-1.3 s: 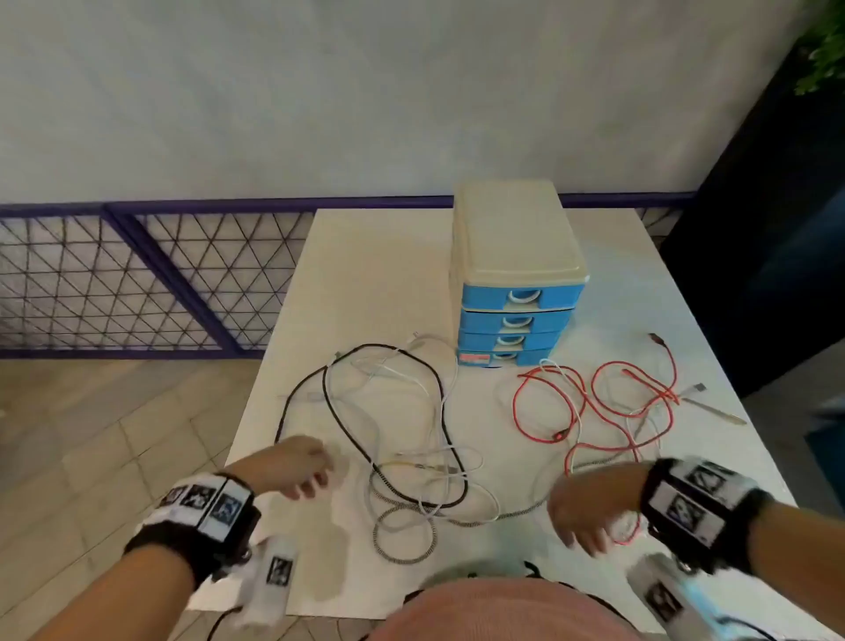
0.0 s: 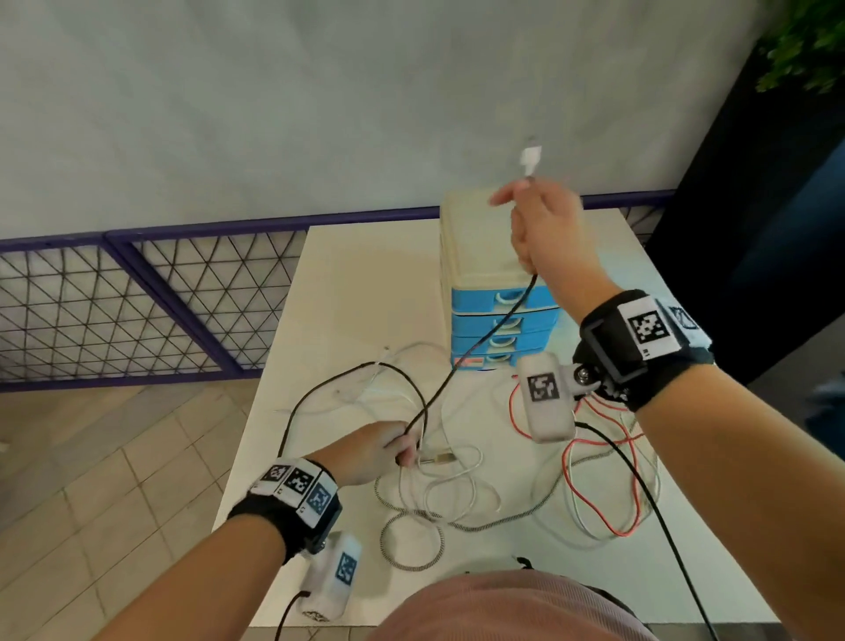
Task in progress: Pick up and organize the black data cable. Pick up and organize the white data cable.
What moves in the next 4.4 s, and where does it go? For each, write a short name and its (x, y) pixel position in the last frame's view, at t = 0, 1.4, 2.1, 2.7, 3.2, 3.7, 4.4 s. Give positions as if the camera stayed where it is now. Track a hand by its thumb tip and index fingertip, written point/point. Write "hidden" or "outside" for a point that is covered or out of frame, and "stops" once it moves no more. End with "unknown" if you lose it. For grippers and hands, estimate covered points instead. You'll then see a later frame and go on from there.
black data cable: (425, 407) (398, 374) (416, 357) (385, 318) (406, 360) (438, 379) (457, 370)
white data cable: (452, 463) (452, 463) (452, 463) (461, 441) (481, 445) (458, 337) (482, 346)
left hand: (410, 436)/(410, 462) (322, 273)/(305, 266) (366, 408)/(386, 388) (422, 374)/(424, 371) (495, 377)/(494, 404) (452, 320)/(449, 355) (380, 432)/(370, 452)
right hand: (520, 188)/(492, 205) (496, 261)/(484, 276) (487, 310)/(472, 344) (463, 309)/(446, 321) (514, 232)/(502, 257) (454, 309)/(460, 327) (661, 149)/(665, 190)

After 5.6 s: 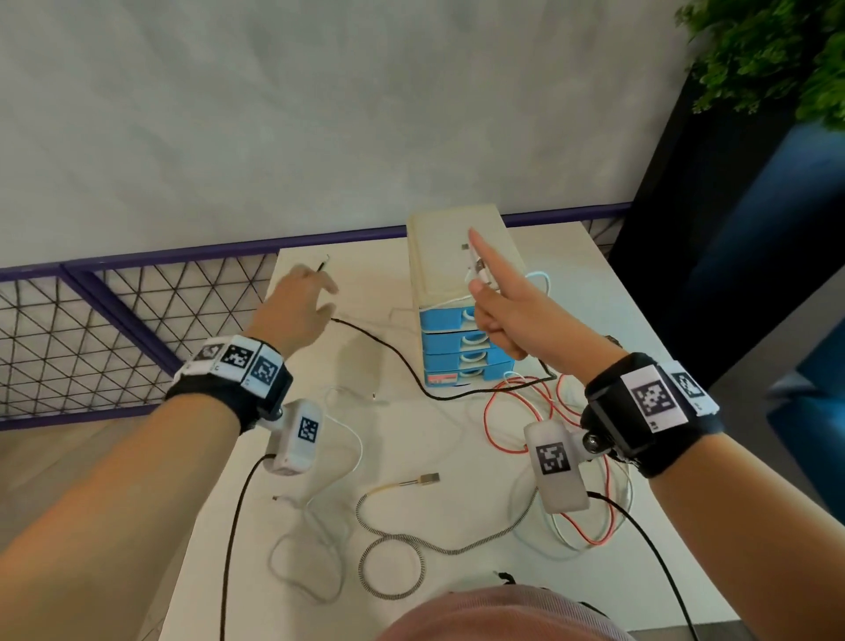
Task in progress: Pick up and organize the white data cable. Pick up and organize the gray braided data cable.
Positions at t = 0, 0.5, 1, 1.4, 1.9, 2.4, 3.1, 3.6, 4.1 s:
black data cable: (425, 391) (422, 389) (412, 396) (411, 398) (411, 402) (405, 397) (379, 407) (403, 430) (391, 411)
white data cable: (442, 307) (440, 313) (463, 275) (458, 276) (455, 373) (455, 367) (436, 366) (454, 365) (456, 329)
white data cable: (317, 502) (348, 480) (397, 459) (418, 456) (399, 307) (368, 411) (376, 341) (465, 358) (460, 320)
left hand: (330, 302)/(336, 290) (364, 414)/(378, 412) (388, 310)/(388, 296) (402, 297)/(394, 298) (407, 345)/(395, 367) (321, 477)/(310, 481) (356, 346)/(370, 329) (481, 318)/(507, 345) (477, 326)/(445, 347)
right hand: (470, 280)/(467, 229) (450, 320)/(429, 273) (417, 297)/(425, 235) (413, 287)/(410, 231) (451, 268)/(420, 245) (482, 245)/(472, 285) (465, 266)/(460, 294) (490, 238)/(488, 264) (499, 199)/(494, 226)

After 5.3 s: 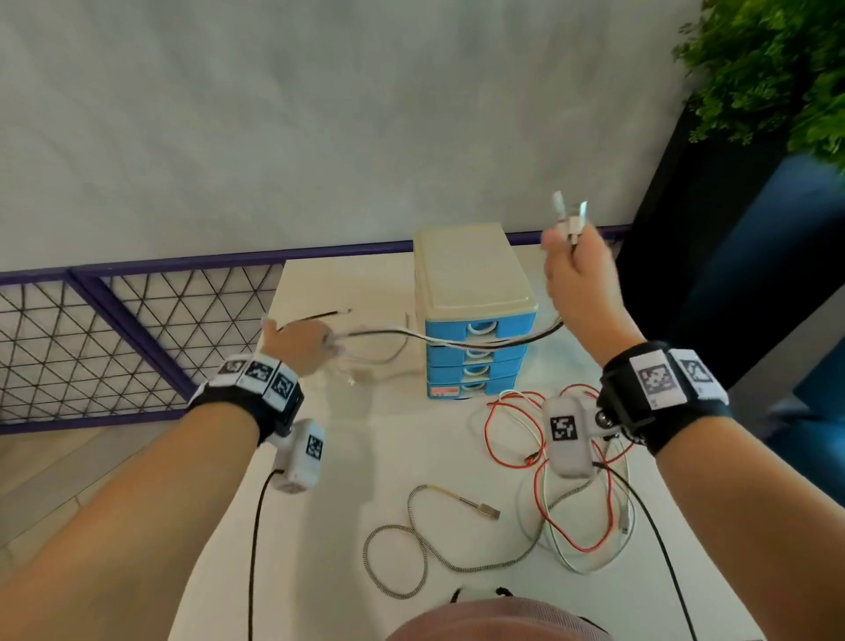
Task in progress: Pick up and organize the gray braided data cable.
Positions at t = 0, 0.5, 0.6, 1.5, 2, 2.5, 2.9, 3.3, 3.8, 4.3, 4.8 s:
black data cable: (396, 332) (457, 421) (469, 439) (393, 462) (426, 452) (386, 378) (324, 353) (390, 351) (401, 351) (404, 182) (420, 271)
white data cable: (409, 336) (368, 363) (362, 366) (367, 377) (362, 369) (420, 349) (417, 354) (410, 336) (429, 312) (411, 171) (387, 281)
white data cable: (383, 332) (304, 402) (298, 425) (387, 455) (451, 387) (393, 366) (381, 400) (369, 435) (395, 347) (384, 211) hidden
gray braided data cable: (425, 545) (425, 545) (425, 545) (445, 449) (451, 471) (402, 457) (396, 453) (402, 421) (380, 374) (409, 203) (395, 294)
left hand: (344, 341)/(323, 358) (444, 435)/(425, 424) (451, 476)/(444, 468) (440, 342)/(435, 348) (485, 402)/(465, 412) (358, 406)/(345, 422) (413, 364)/(412, 364) (411, 364)/(401, 373) (373, 401)/(367, 413) (394, 227)/(404, 256) (306, 301)/(296, 308)
right hand: (552, 231)/(546, 247) (486, 319)/(475, 337) (485, 318)/(476, 338) (458, 304)/(433, 309) (467, 275)/(452, 293) (558, 200)/(542, 224) (421, 388)/(421, 342) (448, 299)/(458, 319) (550, 234)/(545, 254) (507, 276)/(510, 300) (465, 344)/(469, 341)

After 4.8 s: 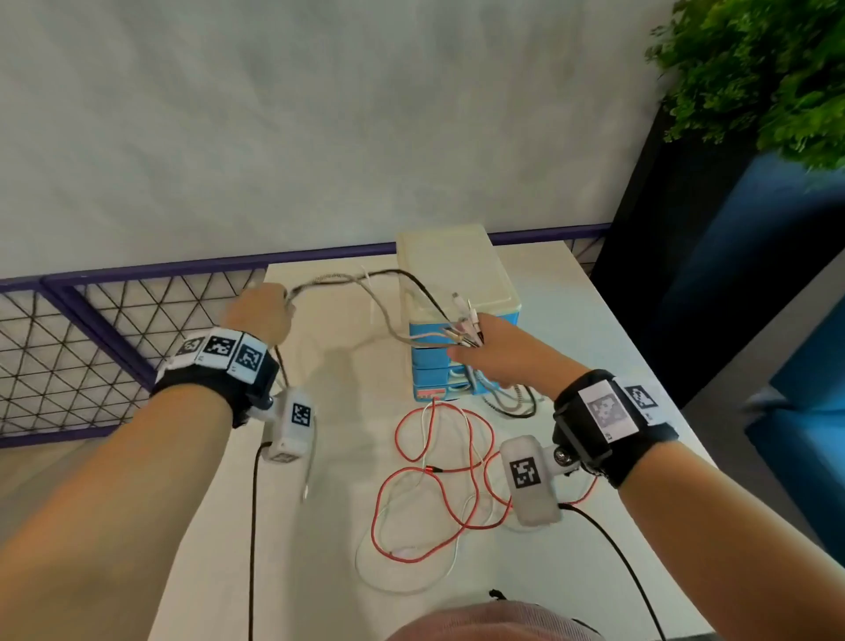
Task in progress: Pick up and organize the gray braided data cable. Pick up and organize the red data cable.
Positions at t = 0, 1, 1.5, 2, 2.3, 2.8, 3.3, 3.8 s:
black data cable: (403, 274) (368, 376) (367, 379) (366, 380) (305, 377) (353, 397) (386, 387) (464, 431)
white data cable: (370, 284) (351, 361) (347, 367) (346, 369) (341, 373) (332, 382) (426, 365) hidden
white data cable: (429, 584) (429, 584) (436, 574) (441, 577) (429, 557) (422, 518) (386, 401) (390, 429)
gray braided data cable: (374, 299) (335, 403) (330, 404) (329, 409) (302, 379) (315, 406) (380, 388) (304, 379)
left hand: (287, 307)/(277, 314) (408, 541)/(405, 532) (426, 442)/(427, 447) (406, 516)/(411, 517) (414, 361)/(420, 362) (469, 390)/(467, 407) (353, 413)/(352, 423) (413, 377)/(418, 380)
right hand: (449, 347)/(453, 343) (447, 333)/(434, 344) (447, 346)/(436, 360) (444, 350)/(434, 365) (417, 362)/(409, 386) (433, 269)/(424, 284) (560, 190)/(543, 204) (413, 404)/(422, 390)

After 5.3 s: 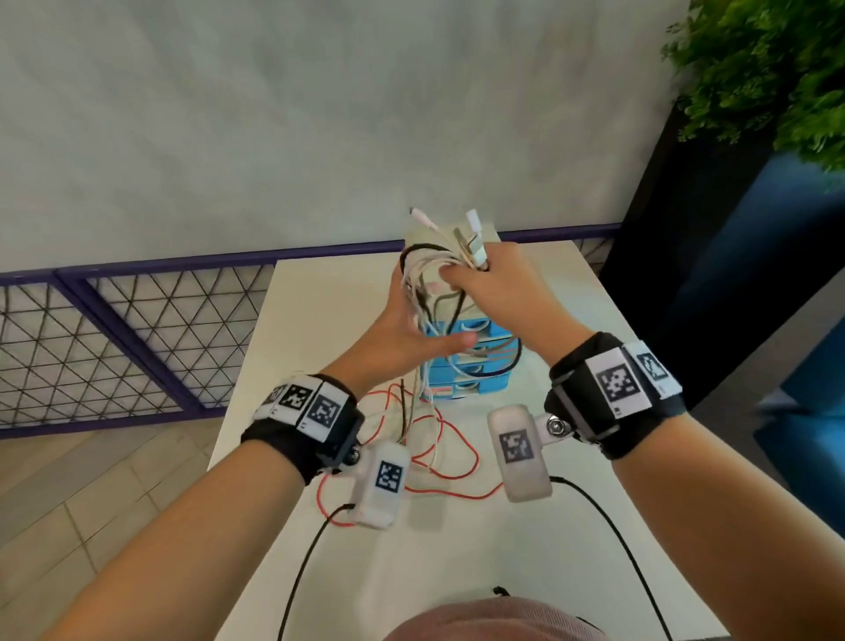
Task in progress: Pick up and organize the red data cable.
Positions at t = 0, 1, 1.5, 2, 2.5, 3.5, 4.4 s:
black data cable: (442, 297) (437, 205) (428, 201) (414, 274) (414, 360) (440, 301) (420, 414)
white data cable: (425, 291) (451, 232) (441, 233) (409, 315) (399, 358) (411, 317) (445, 335)
white data cable: (422, 330) (457, 179) (427, 164) (380, 216) (412, 236) (423, 268) (433, 407)
gray braided data cable: (425, 304) (437, 221) (434, 222) (389, 325) (407, 364) (409, 311) (459, 420)
left hand: (472, 337)/(429, 254) (399, 316)/(406, 342) (374, 275)/(382, 297) (354, 259)/(363, 270) (371, 251)/(389, 266) (366, 310)/(366, 318) (362, 358)/(356, 360)
right hand: (447, 269)/(464, 285) (540, 200)/(542, 226) (526, 228)/(526, 252) (451, 351)/(472, 358) (407, 433)/(408, 419) (470, 393)/(473, 371) (524, 237)/(516, 263)

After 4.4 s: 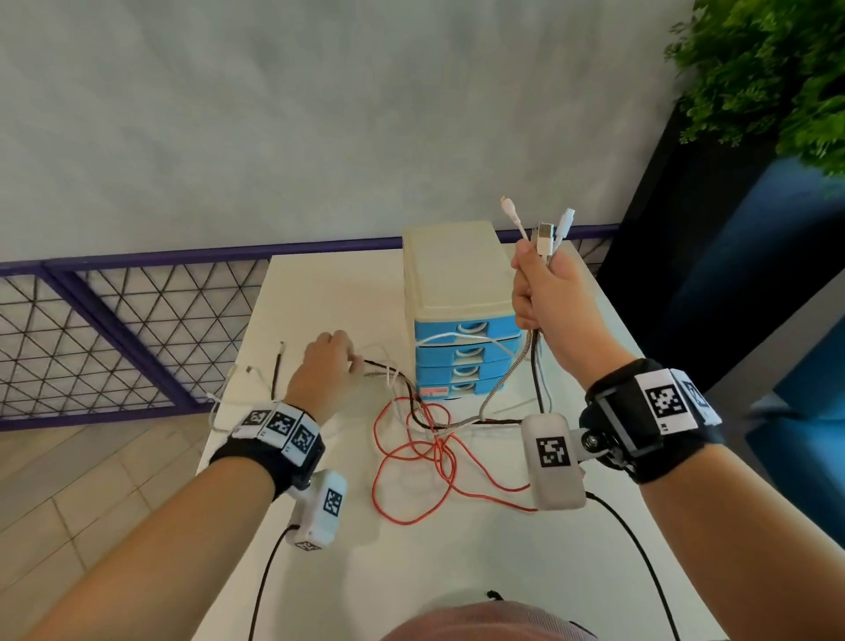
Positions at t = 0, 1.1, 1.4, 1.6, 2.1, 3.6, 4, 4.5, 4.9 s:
black data cable: (416, 416) (375, 357) (414, 445) (400, 417) (428, 467) (442, 431) (452, 436) (452, 382) (471, 395)
white data cable: (442, 337) (442, 348) (439, 345) (436, 333) (442, 409) (460, 349) (445, 443) (472, 367) (478, 390)
white data cable: (429, 410) (450, 419) (441, 431) (432, 425) hidden hidden hidden hidden hidden
gray braided data cable: (456, 423) (443, 402) (434, 425) (445, 426) (428, 443) (441, 445) (438, 449) (459, 379) (471, 391)
red data cable: (429, 463) (429, 473) (420, 508) (422, 517) (426, 519) (430, 523) (430, 527) (409, 510) (386, 462)
left hand: (357, 358)/(351, 360) (431, 369)/(434, 392) (401, 420)/(413, 437) (374, 444)/(382, 463) (443, 317)/(447, 324) (488, 349)/(491, 401) (463, 322)/(478, 360) (456, 365)/(440, 412) (445, 371)/(425, 388)
right hand: (525, 239)/(516, 265) (490, 278)/(479, 293) (563, 242)/(548, 241) (575, 228)/(561, 227) (447, 290)/(417, 293) (452, 237)/(440, 269) (452, 257)/(445, 294) (565, 236)/(545, 258) (453, 308)/(456, 328)

